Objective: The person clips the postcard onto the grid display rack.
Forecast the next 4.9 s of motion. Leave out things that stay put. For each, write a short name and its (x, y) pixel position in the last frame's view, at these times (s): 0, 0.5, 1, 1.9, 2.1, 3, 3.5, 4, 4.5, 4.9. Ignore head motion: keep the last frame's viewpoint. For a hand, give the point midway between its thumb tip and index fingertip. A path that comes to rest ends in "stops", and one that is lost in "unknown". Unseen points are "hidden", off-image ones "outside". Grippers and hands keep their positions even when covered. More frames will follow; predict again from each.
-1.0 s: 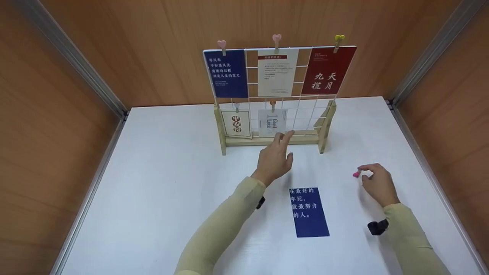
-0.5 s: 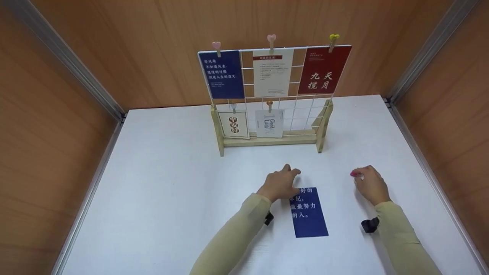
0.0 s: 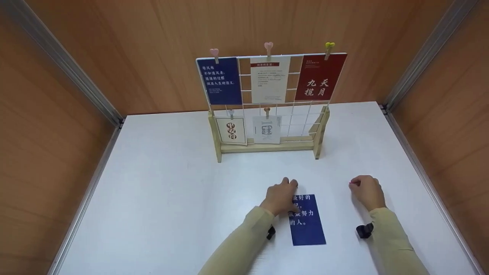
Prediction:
dark blue postcard with large white Chinese text: (306, 220) (306, 220) (307, 220) (304, 201) (304, 194) (302, 161) (304, 143) (306, 132) (308, 125) (306, 125)
small wooden clip with red heart: (351, 183) (355, 180) (355, 184) (340, 189) (339, 189) (337, 189) (337, 191) (336, 193) (336, 194) (333, 183)
left hand: (295, 200) (294, 203) (294, 204) (298, 185) (298, 177) (297, 148) (297, 133) (298, 124) (299, 116) (298, 116)
right hand: (348, 185) (350, 182) (349, 185) (338, 186) (337, 186) (335, 184) (335, 187) (335, 188) (335, 189) (330, 180)

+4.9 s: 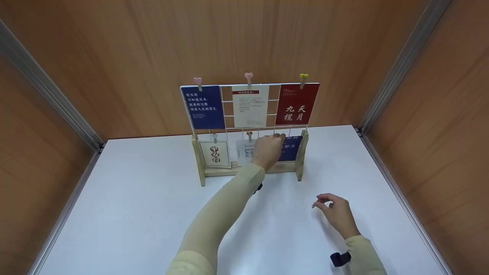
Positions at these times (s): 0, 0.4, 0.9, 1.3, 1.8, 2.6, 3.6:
small wooden clip with red heart: (315, 205) (305, 181) (301, 156) (300, 141) (297, 136) hidden hidden
right hand: (312, 202) (303, 181) (299, 156) (297, 142) (295, 135) (293, 135) unknown

